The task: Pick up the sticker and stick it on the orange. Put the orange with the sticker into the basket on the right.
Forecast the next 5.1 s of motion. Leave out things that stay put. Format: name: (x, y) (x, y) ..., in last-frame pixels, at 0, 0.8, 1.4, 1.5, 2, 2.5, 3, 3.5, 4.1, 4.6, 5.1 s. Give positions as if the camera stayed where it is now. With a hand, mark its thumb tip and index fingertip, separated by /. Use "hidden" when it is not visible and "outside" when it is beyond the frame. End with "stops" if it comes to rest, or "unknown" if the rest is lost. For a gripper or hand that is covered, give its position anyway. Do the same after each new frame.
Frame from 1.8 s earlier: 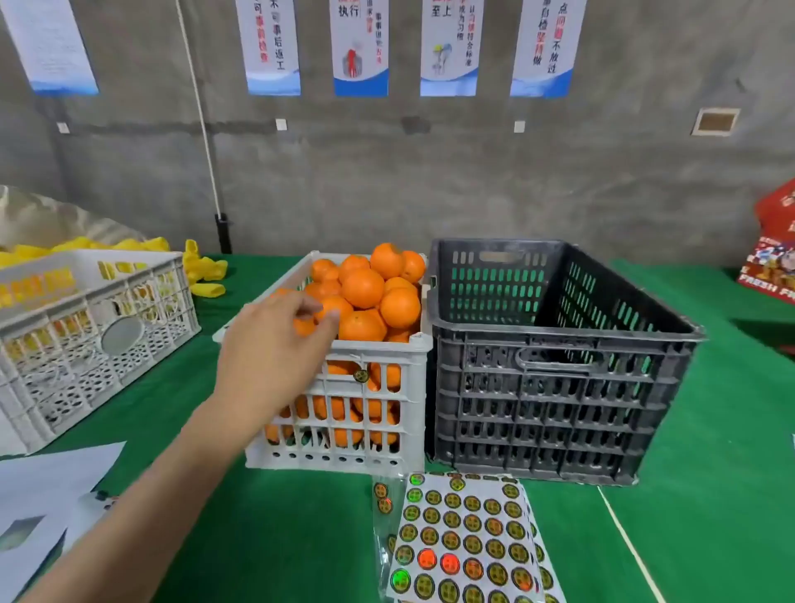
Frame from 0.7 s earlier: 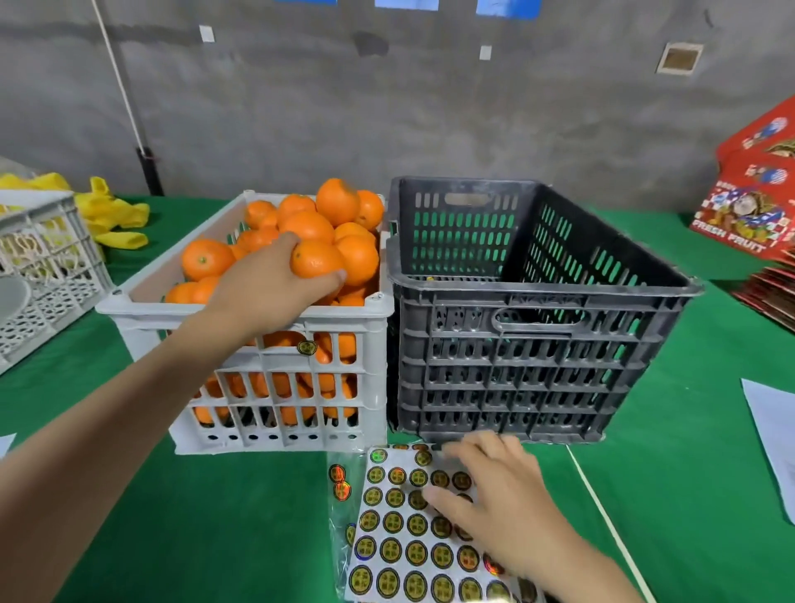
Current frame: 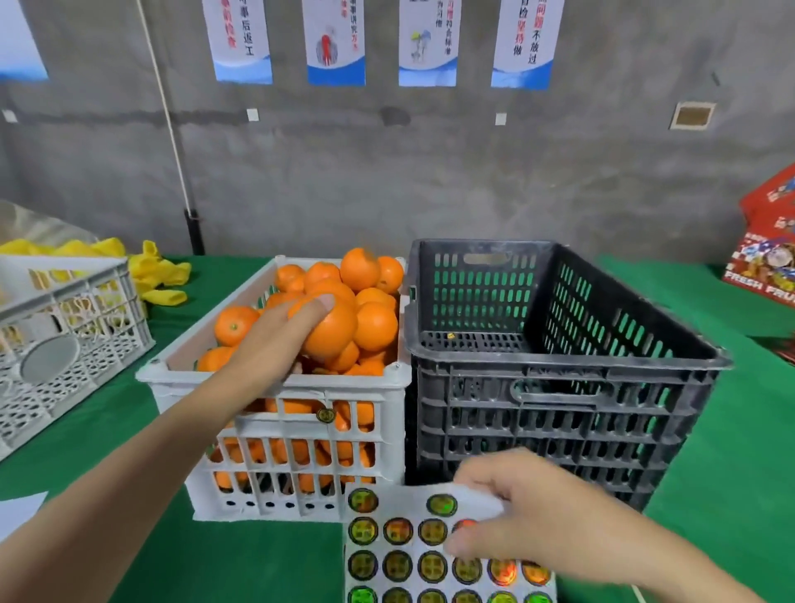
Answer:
white sheet of round holographic stickers: (441, 559) (448, 341) (437, 334) (436, 333) (447, 294) (434, 271) (433, 270) (412, 255) (400, 267) (411, 264) (437, 261)
orange: (323, 328) (381, 234) (401, 259) (402, 259) (414, 258) (412, 260) (416, 259) (490, 247) (465, 357) stops
round holographic sticker: hidden hidden hidden hidden (434, 243) (416, 268) (412, 267) hidden hidden hidden hidden
left hand: (327, 292)/(337, 328) (360, 229)/(402, 259) (398, 268)/(414, 268) (390, 275)/(410, 265) (417, 275)/(418, 274) (432, 294)/(427, 265) (422, 292)/(425, 266) (387, 264)/(399, 244) (375, 271)/(374, 231) (372, 276)/(369, 232) (352, 320)/(318, 267)
right hand: (440, 539)/(476, 523) (446, 289)/(444, 286) (456, 280)/(442, 263) (454, 282)/(443, 272) (439, 247)/(436, 241) (430, 277)/(415, 266) (422, 318)/(399, 264) (469, 290)/(493, 254) (473, 310)/(489, 318) (436, 232)/(423, 233) (463, 242)/(452, 234)

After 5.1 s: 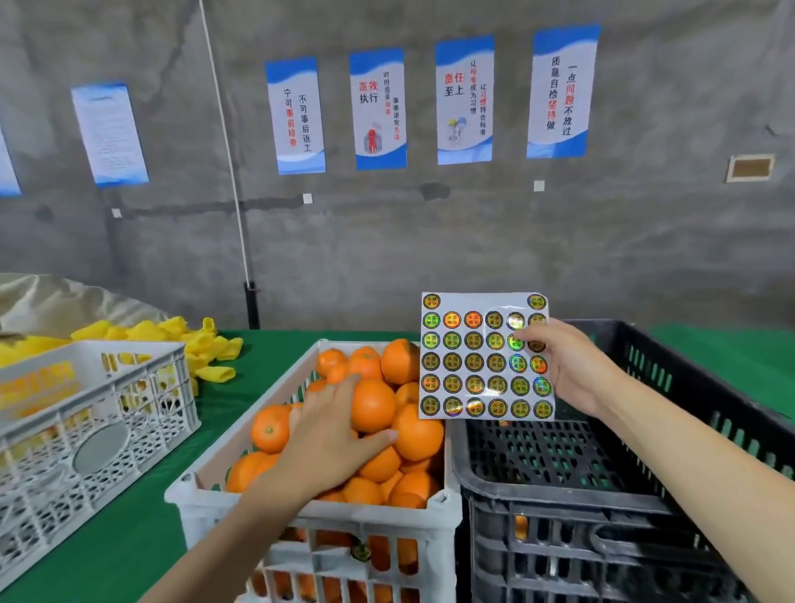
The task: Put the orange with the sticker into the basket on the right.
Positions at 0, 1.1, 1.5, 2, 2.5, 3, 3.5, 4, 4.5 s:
white sheet of round holographic stickers: (486, 356) (493, 370) (521, 421) (526, 436) (534, 438) (529, 442) (526, 434) (524, 433) (481, 421)
orange: (373, 405) (458, 361) (502, 420) (490, 407) (495, 418) (496, 420) (496, 424) (495, 420) (464, 380)
left hand: (393, 427)/(358, 364) (468, 368)/(467, 361) (518, 449)/(505, 399) (499, 417)/(498, 388) (509, 441)/(505, 390) (509, 441)/(505, 386) (508, 448)/(505, 393) (507, 443)/(501, 392) (488, 393)/(460, 375)
right hand: (514, 339)/(501, 328) (551, 317)/(542, 307) (493, 342)/(482, 318) (502, 364)/(495, 350) (481, 367)/(476, 362) (480, 367)/(471, 361) (491, 376)/(480, 374) (494, 361)/(486, 373) (494, 357)/(493, 356)

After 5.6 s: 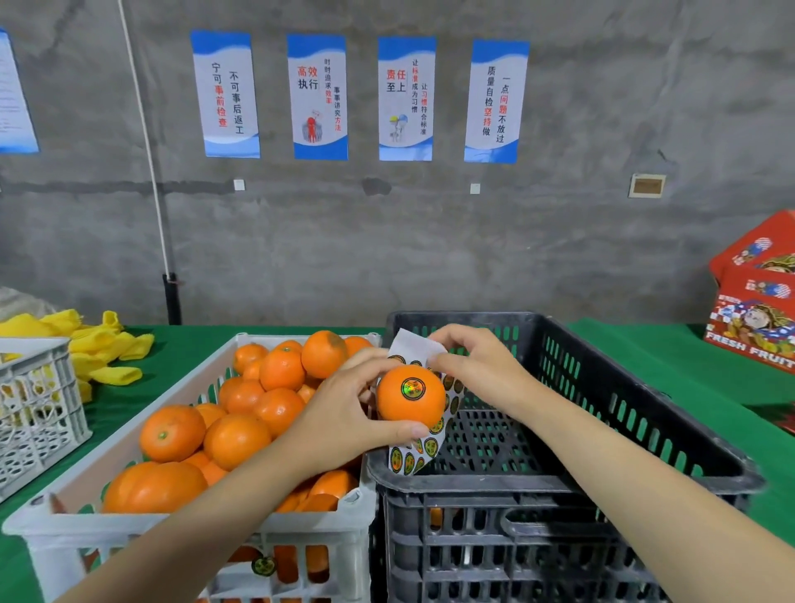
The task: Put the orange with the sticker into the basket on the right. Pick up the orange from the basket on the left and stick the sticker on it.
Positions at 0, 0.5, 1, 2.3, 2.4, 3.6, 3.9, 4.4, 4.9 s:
white sheet of round holographic stickers: (435, 410) (470, 351) (441, 364) (423, 372) (422, 377) (442, 395) (429, 387) (430, 399) (448, 435)
orange: (411, 398) (422, 444) (444, 547) stops
orange: (324, 354) (324, 354) (322, 353) (347, 326) (350, 330) (378, 359) (376, 354) (374, 367) (383, 375)
left hand: (431, 432)/(421, 367) (433, 454)/(414, 421) (357, 344)/(339, 313) (332, 305)/(371, 321) (337, 308)/(373, 323) (379, 348)/(403, 346) (375, 342)/(399, 345) (368, 350)/(388, 348) (381, 371)/(402, 369)
right hand: (425, 359)/(416, 352) (495, 310)/(489, 315) (473, 315)/(469, 323) (459, 327)/(465, 319) (461, 325)/(474, 301) (405, 340)/(411, 302) (408, 351)/(407, 344) (398, 367)/(393, 348) (406, 362)/(398, 371)

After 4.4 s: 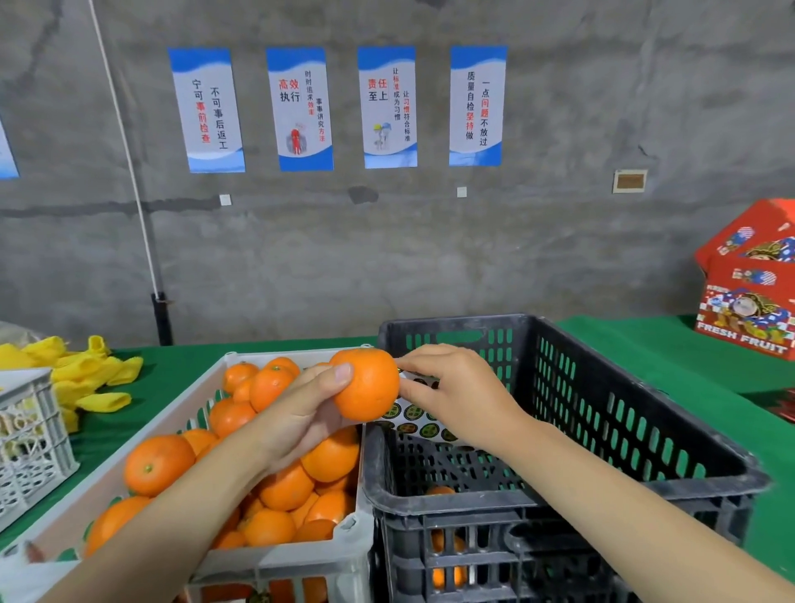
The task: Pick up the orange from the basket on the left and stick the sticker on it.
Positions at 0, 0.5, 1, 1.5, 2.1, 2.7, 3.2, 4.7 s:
white sheet of round holographic stickers: (425, 413) (446, 450) (436, 454) (439, 444) (397, 428) (412, 435) (476, 344) (386, 377)
orange: (365, 384) (374, 393) (372, 394) (372, 390) (362, 371) (369, 386) (384, 390) (461, 483)
round holographic sticker: hidden hidden hidden (417, 340) (377, 363) (376, 385) (407, 409) hidden
left hand: (358, 367)/(380, 361) (371, 389)/(394, 383) (376, 384)/(394, 380) (376, 379)/(395, 376) (357, 349)/(382, 359) (367, 369)/(390, 370) (397, 405)/(393, 365) (366, 378)/(378, 396)
right hand: (391, 381)/(385, 361) (399, 376)/(390, 385) (399, 377)/(388, 374) (427, 335)/(420, 340) (384, 377)/(377, 362) (417, 329)/(395, 343) (479, 304)/(486, 328) (376, 378)/(374, 353)

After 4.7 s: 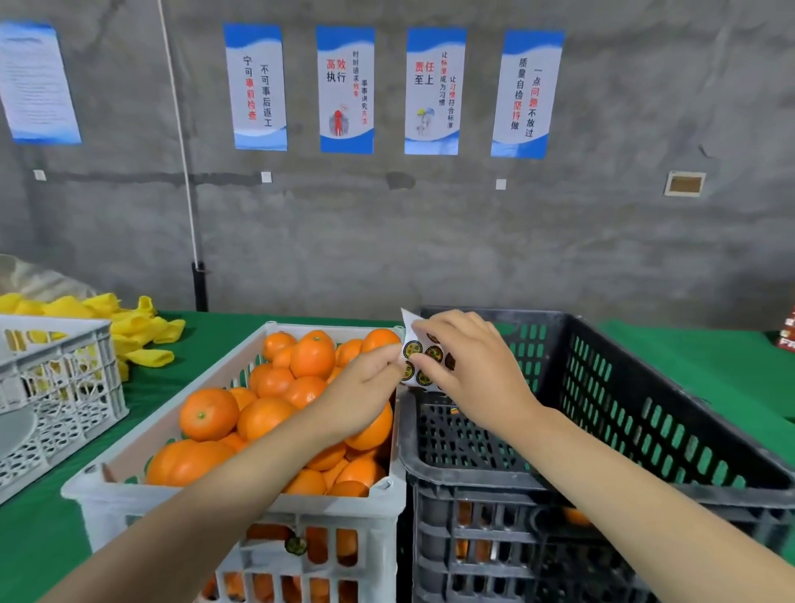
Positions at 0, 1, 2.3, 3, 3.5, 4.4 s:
white sheet of round holographic stickers: (425, 356) (427, 371) (471, 396) (470, 498) stops
orange: (369, 425) (369, 425) (366, 418) (390, 361) (404, 350) (403, 366)
round holographic sticker: hidden hidden (442, 336) (444, 335) (420, 350) (412, 356)
left hand: (406, 355)/(415, 374) (408, 352)/(397, 384) (403, 413)/(395, 368) (421, 382)/(395, 328) (431, 373)/(404, 308) (426, 383)/(396, 327)
right hand: (416, 355)/(415, 332) (426, 349)/(425, 352) (448, 330)/(450, 341) (448, 329)/(448, 343) (421, 341)/(418, 348) (459, 453)/(458, 439)

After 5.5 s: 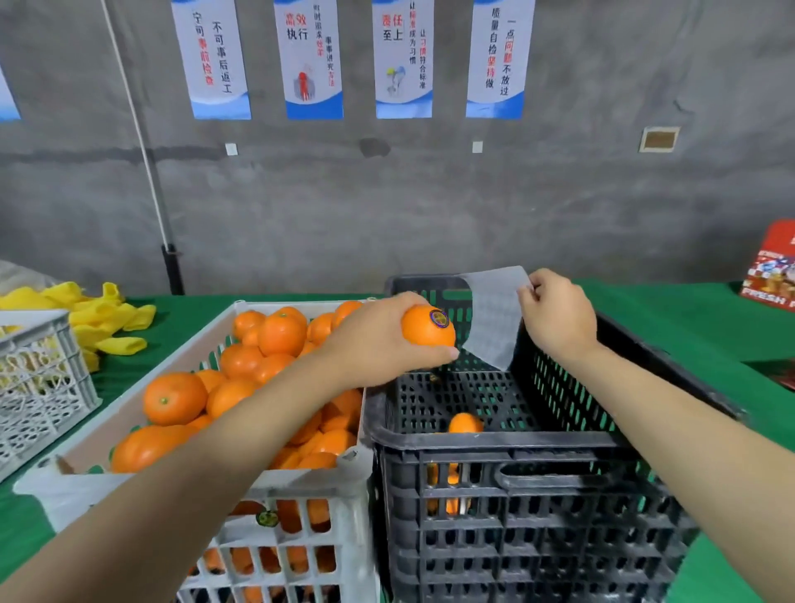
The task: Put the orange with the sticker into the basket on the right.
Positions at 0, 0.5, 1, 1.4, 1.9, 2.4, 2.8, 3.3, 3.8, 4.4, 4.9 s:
white sheet of round holographic stickers: (494, 315) (450, 328) (411, 275) (347, 303) (365, 310) (368, 265) (345, 284) (349, 307) (355, 303) (400, 399) (438, 399)
orange: (427, 331) (426, 411) hidden hidden hidden hidden hidden hidden hidden hidden hidden
round holographic sticker: (439, 318) (440, 398) hidden hidden hidden hidden hidden hidden hidden hidden hidden
round holographic sticker: hidden hidden hidden hidden hidden hidden hidden hidden (380, 317) (366, 307) (384, 304)
left hand: (460, 352)/(437, 312) (452, 429)/(408, 404) (363, 270)/(395, 303) (346, 297)/(349, 288) (364, 311)/(363, 304) (355, 316)/(369, 309) (353, 316)/(370, 317) (365, 324)/(372, 339) (356, 324)/(377, 325) (387, 361)/(400, 362) (324, 309)/(324, 309)
right hand: (526, 283)/(528, 298) (487, 295)/(493, 308) (451, 290)/(447, 285) (427, 298)/(414, 280) (395, 312)/(393, 310) (399, 307)/(426, 262) (369, 333)/(373, 313) (377, 327)/(379, 339) (386, 312)/(387, 325) (374, 306)/(381, 324) (390, 304)/(392, 308)

